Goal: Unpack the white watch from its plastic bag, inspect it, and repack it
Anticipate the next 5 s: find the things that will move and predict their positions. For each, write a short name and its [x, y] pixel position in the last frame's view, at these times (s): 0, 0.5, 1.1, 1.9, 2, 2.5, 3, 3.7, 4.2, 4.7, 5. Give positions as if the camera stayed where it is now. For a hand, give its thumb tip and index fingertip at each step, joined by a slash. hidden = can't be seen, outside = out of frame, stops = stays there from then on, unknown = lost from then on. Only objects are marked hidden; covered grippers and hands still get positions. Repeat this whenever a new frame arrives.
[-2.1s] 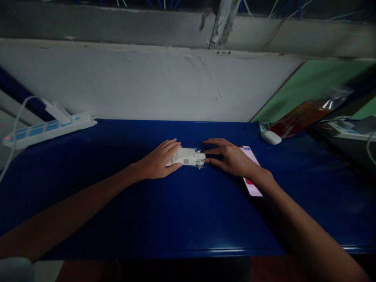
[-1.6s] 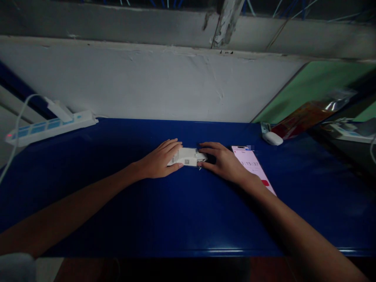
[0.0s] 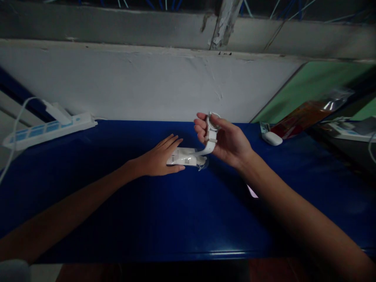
white wristwatch: [211, 135] [191, 132] [189, 142] [189, 143] [189, 143] [188, 141] [193, 136] [192, 140] stops
left hand: [182, 169]/[184, 141] [190, 146]/[193, 151] [192, 151]/[201, 164] [192, 153]/[199, 164] [192, 153]/[200, 164] [192, 152]/[200, 163] [193, 145]/[198, 152] [195, 155]/[199, 160] [196, 162]/[204, 167] [194, 159]/[203, 164] [195, 159]/[204, 165]
right hand: [208, 115]/[199, 115] [189, 116]/[182, 114] [192, 117]/[174, 126] [196, 118]/[171, 132] [196, 119]/[171, 133] [192, 123]/[172, 127] [193, 111]/[194, 122] [188, 127]/[178, 122] [189, 124]/[173, 133] [190, 120]/[174, 131] [180, 140]/[173, 126]

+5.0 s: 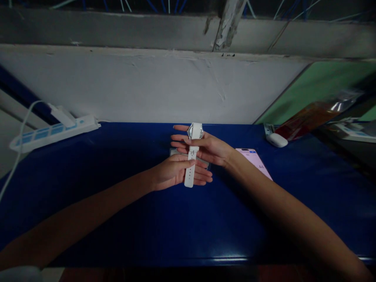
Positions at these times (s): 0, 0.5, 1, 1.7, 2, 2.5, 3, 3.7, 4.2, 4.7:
white wristwatch: [194, 145] [193, 148] [199, 137] [190, 151] [192, 150] [192, 152] [192, 150] [198, 158] [208, 157] [202, 159]
left hand: [199, 162]/[207, 167] [199, 165]/[208, 171] [179, 142]/[201, 160] [199, 159]/[204, 161] [199, 160]/[204, 163] [199, 160]/[201, 171] [198, 158]/[202, 170] [192, 173]/[195, 151] [185, 168]/[191, 152] [186, 168]/[192, 152]
right hand: [184, 143]/[176, 128] [191, 124]/[175, 134] [203, 113]/[198, 118] [180, 140]/[176, 144] [182, 132]/[179, 142] [196, 117]/[174, 135] [189, 121]/[174, 138] [213, 165]/[200, 156] [221, 165]/[210, 157] [209, 166]/[200, 156]

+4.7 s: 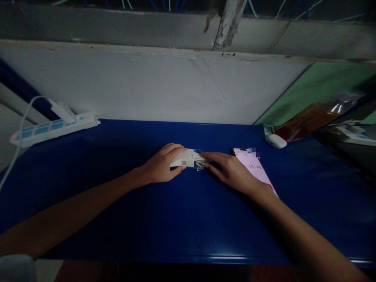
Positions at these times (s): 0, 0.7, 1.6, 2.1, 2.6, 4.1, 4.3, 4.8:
right hand: [206, 165]/[198, 155] [210, 166]/[201, 152] [209, 167]/[197, 157] [209, 169]/[194, 159] [208, 162]/[203, 155] [189, 178]/[190, 156] [187, 173]/[190, 161] [202, 158]/[192, 149]

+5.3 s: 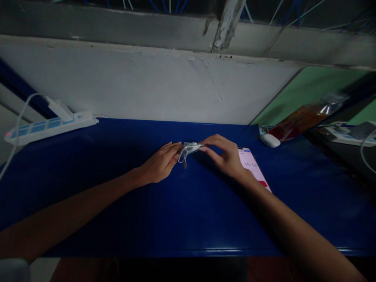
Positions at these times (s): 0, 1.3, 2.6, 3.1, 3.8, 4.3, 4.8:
white wristwatch: [192, 148] [192, 161] [191, 161] [191, 160] [192, 158] stops
clear plastic bag with white card: [190, 150] [192, 164] [191, 164] [191, 164] [190, 160] stops
left hand: [178, 156]/[188, 149] [187, 182]/[188, 148] [185, 181]/[187, 148] [185, 181]/[186, 147] [179, 159]/[183, 149] [181, 165]/[182, 147] [182, 169]/[182, 147]
right hand: [202, 149]/[199, 147] [199, 177]/[196, 146] [200, 178]/[198, 145] [198, 179]/[198, 146] [203, 163]/[209, 166] [204, 171]/[201, 147] [204, 171]/[201, 146]

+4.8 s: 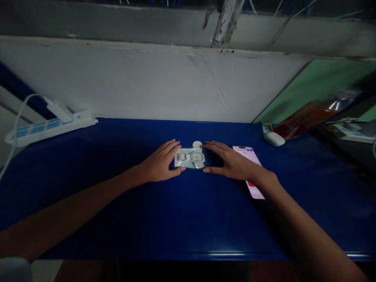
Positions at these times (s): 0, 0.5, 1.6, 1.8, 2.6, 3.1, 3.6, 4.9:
right hand: [205, 171]/[202, 146] [205, 171]/[201, 146] [205, 155]/[200, 146] [204, 166]/[200, 147] [201, 168]/[201, 147] [199, 158]/[194, 151] [209, 158]/[195, 149] [200, 164]/[195, 159]

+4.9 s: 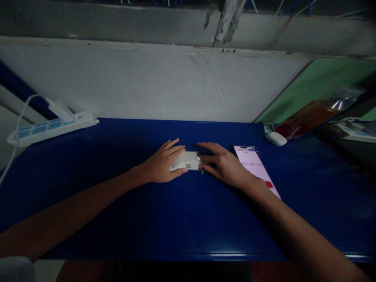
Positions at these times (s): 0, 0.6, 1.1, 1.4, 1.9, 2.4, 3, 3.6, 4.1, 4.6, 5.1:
white wristwatch: hidden [203, 162] [208, 153] [235, 148] [195, 128] [188, 140] [188, 144] [188, 144] [195, 138] [191, 144] [190, 144]
left hand: [185, 170]/[188, 152] [185, 171]/[188, 152] [184, 171]/[186, 152] [186, 172]/[184, 148] [199, 161]/[202, 166] [194, 152]/[201, 164] [195, 157]/[203, 168] [194, 157]/[203, 168] [194, 148]/[199, 154] [196, 157]/[204, 164] [195, 158]/[203, 163]
right hand: [201, 164]/[196, 159] [202, 170]/[193, 158] [213, 149]/[211, 150] [245, 122]/[231, 136] [184, 115]/[179, 105] [182, 123]/[173, 122] [185, 124]/[171, 131] [189, 121]/[170, 130] [191, 113]/[186, 121] [181, 125]/[173, 130] [186, 124]/[172, 128]

